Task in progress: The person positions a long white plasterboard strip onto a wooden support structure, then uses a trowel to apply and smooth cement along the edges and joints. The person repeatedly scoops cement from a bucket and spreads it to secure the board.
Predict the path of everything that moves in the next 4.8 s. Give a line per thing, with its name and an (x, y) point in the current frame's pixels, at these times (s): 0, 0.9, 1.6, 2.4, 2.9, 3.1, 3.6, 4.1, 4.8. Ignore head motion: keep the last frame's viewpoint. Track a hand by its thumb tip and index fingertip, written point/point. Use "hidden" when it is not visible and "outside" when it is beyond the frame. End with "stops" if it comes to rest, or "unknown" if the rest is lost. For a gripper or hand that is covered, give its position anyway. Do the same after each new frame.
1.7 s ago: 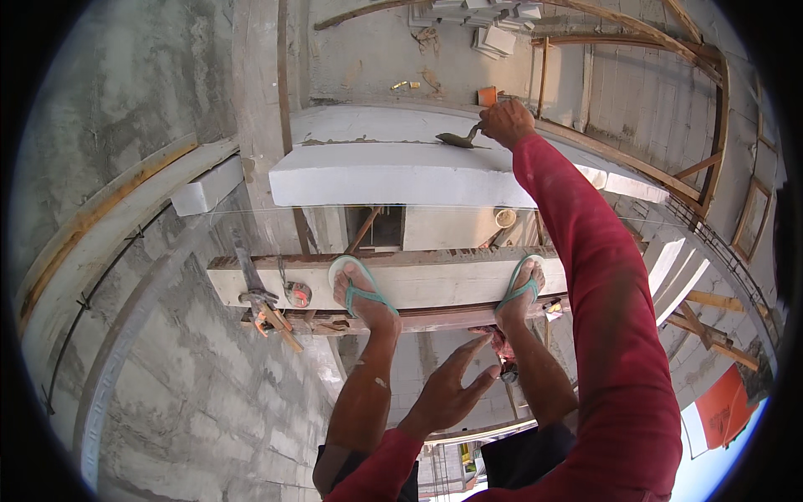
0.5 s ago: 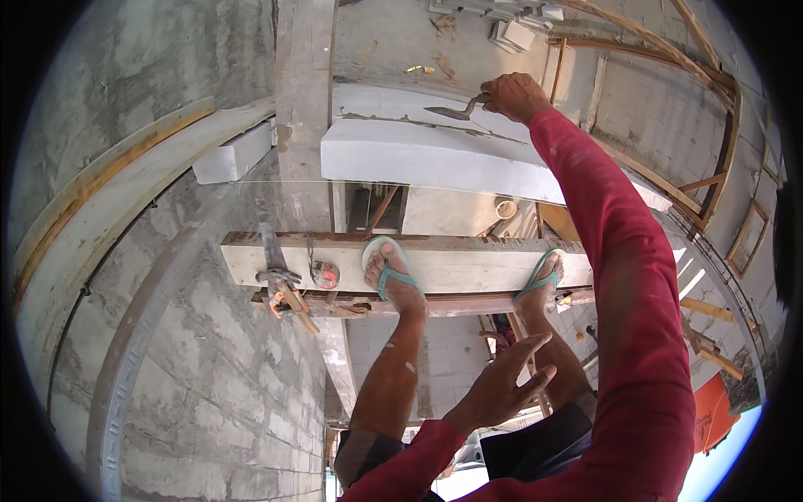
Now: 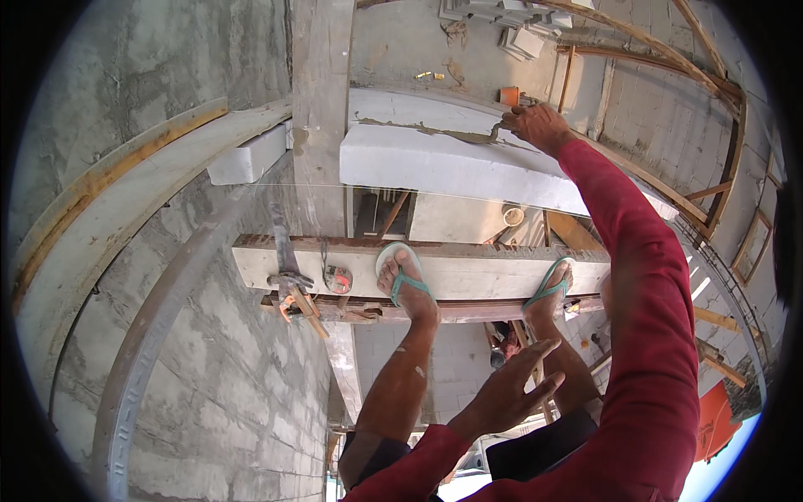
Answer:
metal masonry trowel: (481, 137) (439, 125) (452, 125) (455, 120) (448, 113) (409, 119) (525, 133) (590, 130) (675, 146)
left hand: (561, 379)/(552, 337) (558, 377)/(550, 334) (560, 378)/(551, 335) (532, 405)/(528, 351) (535, 396)/(532, 343) (557, 391)/(545, 341) (583, 368)/(585, 330) (581, 376)/(597, 336) (360, 191)/(394, 130)
right hand: (512, 131)/(511, 120) (477, 112)/(465, 99) (485, 111)/(477, 104) (494, 109)/(485, 105) (479, 97)/(467, 92) (454, 99)/(443, 96) (560, 121)/(549, 117) (606, 134)/(604, 128) (664, 187)/(665, 170)

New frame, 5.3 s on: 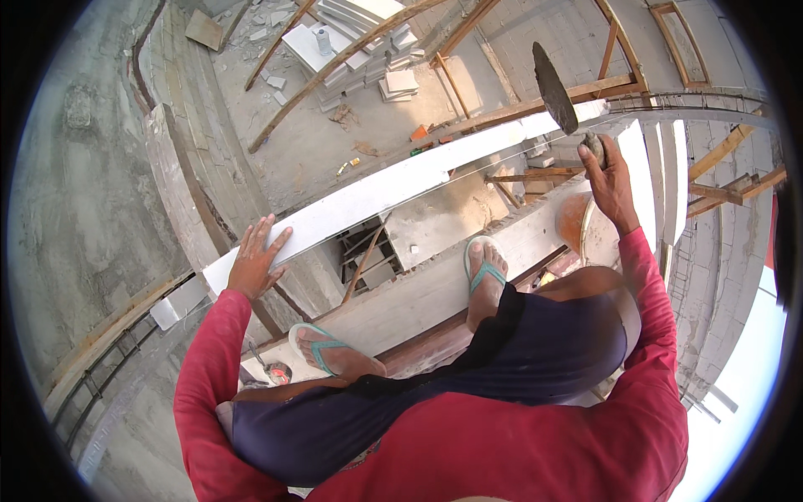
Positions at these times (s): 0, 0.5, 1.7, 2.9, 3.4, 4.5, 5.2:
metal masonry trowel: (560, 100) (542, 113) (459, 158) (626, 238) (613, 264) (589, 177) (613, 206)
left hand: (284, 268)/(290, 227) (352, 227)/(365, 172) (362, 216)/(363, 172) (366, 224)/(376, 178) (364, 218)/(373, 172) (378, 195)/(366, 162) (380, 198)/(371, 165)
right hand: (582, 149)/(585, 142) (503, 155)/(503, 158) (447, 177)/(435, 158) (617, 267)/(627, 265) (604, 287)/(619, 283) (574, 210)/(576, 209) (604, 243)/(604, 239)

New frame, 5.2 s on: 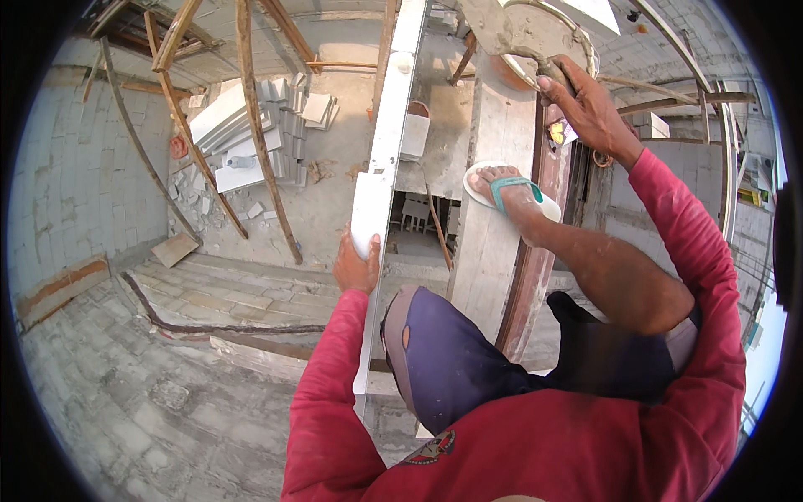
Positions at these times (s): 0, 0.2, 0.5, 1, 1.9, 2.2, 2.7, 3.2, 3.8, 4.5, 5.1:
metal masonry trowel: (512, 38) (455, 44) (474, 21) (579, 42) (489, 51) (300, 78) (285, 167) (292, 163) (340, 116) (360, 143) (362, 139)
left hand: (376, 237)/(347, 223) (384, 229)/(348, 214) (398, 238)/(349, 210) (397, 239)/(347, 212) (384, 239)/(340, 212) (386, 245)/(342, 219) (391, 247)/(349, 219) (392, 246)/(350, 216) (384, 226)/(353, 217) stops
right hand: (544, 81)/(545, 69) (513, 81)/(515, 69) (528, 69)/(522, 55) (604, 75)/(594, 65) (499, 26)/(492, 11) (326, 127)/(329, 107) (322, 183)/(315, 170) (330, 177)/(322, 166) (362, 159)/(355, 136) (381, 181)/(371, 165) (377, 176)/(366, 158)

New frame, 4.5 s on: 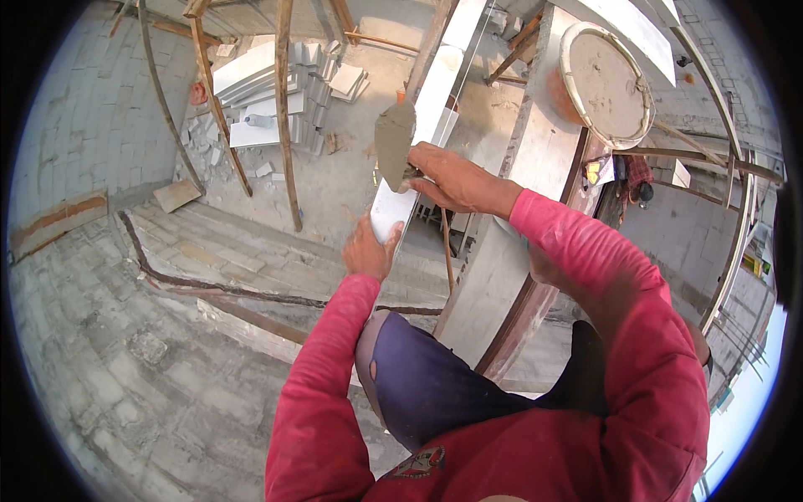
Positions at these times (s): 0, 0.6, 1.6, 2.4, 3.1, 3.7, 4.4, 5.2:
metal masonry trowel: (395, 143) (399, 140) (378, 148) (660, 74) (627, 38) (354, 223) (353, 184) (649, 78)
left hand: (400, 228)/(368, 211) (398, 226)/(367, 210) (401, 226)/(368, 211) (351, 298)/(335, 279) (378, 326)/(348, 297) (379, 304)/(361, 275) (376, 307)/(356, 276) (380, 273)/(346, 244)
right hand: (410, 189)/(402, 169) (407, 184)/(399, 160) (398, 186)/(392, 162) (666, 75)/(654, 62) (619, 63)/(600, 41) (365, 246)/(361, 223) (384, 224)/(383, 195) (666, 125)/(673, 110)

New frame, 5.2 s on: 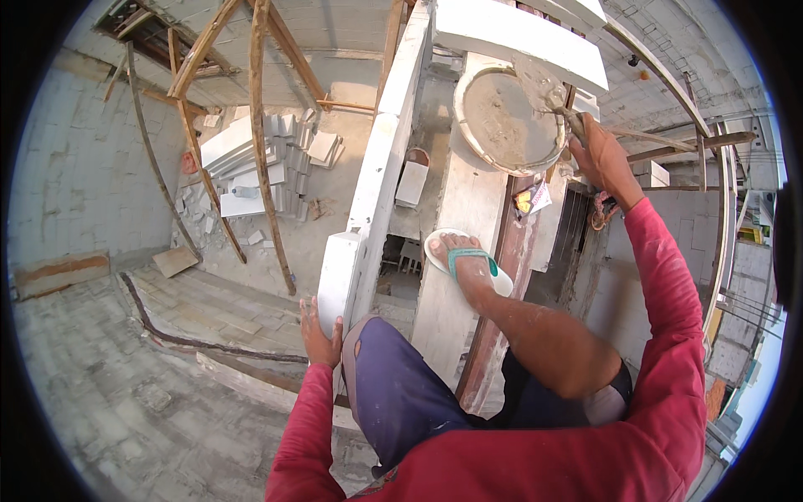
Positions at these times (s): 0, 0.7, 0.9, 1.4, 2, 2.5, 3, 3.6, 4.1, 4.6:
metal masonry trowel: (547, 94) (398, 121) (405, 110) (386, 122) (405, 126) (389, 140) (406, 116) (385, 155) (424, 190) (548, 117)
left hand: (342, 321)/(311, 298) (350, 318)/(322, 291) (350, 315)/(323, 287) (349, 316)/(323, 289) (348, 316)/(322, 288) (349, 314)/(322, 287) (348, 314)/(322, 286) (348, 313)/(321, 285) (354, 307)/(320, 281) (345, 309)/(310, 287)
right hand: (572, 135)/(580, 116) (403, 144)/(412, 136) (405, 143)/(413, 136) (403, 140)/(411, 131) (405, 160)/(412, 150) (400, 160)/(409, 154) (407, 153)/(414, 146) (402, 175)/(410, 171) (467, 230)/(477, 208) (560, 180)/(570, 163)

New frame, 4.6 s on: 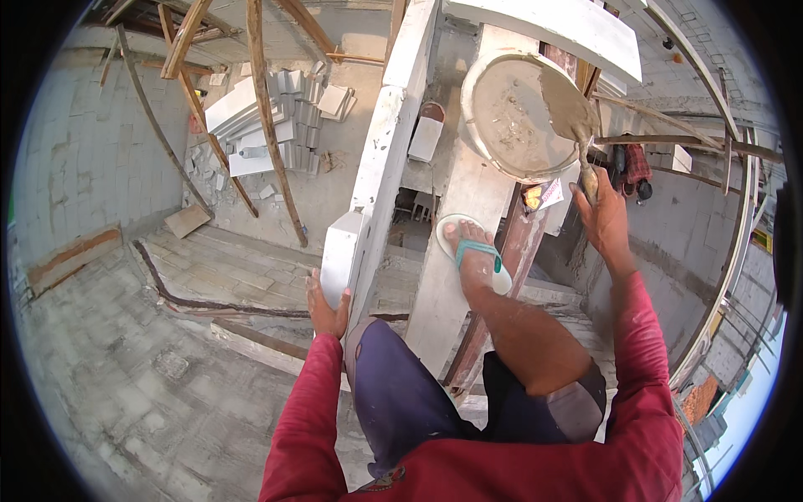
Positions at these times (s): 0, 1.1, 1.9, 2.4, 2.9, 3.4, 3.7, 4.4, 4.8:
metal masonry trowel: (571, 115) (537, 162) (405, 87) (394, 150) (386, 171) (553, 122) (542, 157) (381, 188) (378, 203)
left hand: (347, 292)/(314, 270) (445, 353)/(429, 334) (378, 291)/(384, 276) (380, 294)/(389, 282) (391, 296)/(400, 282) (439, 290)/(444, 280) (442, 289)/(447, 281) (397, 298)/(408, 288) (393, 297)/(404, 287)
right hand: (574, 189)/(588, 170) (543, 223)/(546, 233) (396, 112)/(401, 116) (376, 186)/(385, 182) (376, 205)/(384, 208) (564, 179)/(574, 170) (562, 199)/(558, 213) (385, 222)/(394, 216) (388, 243)/(394, 229)

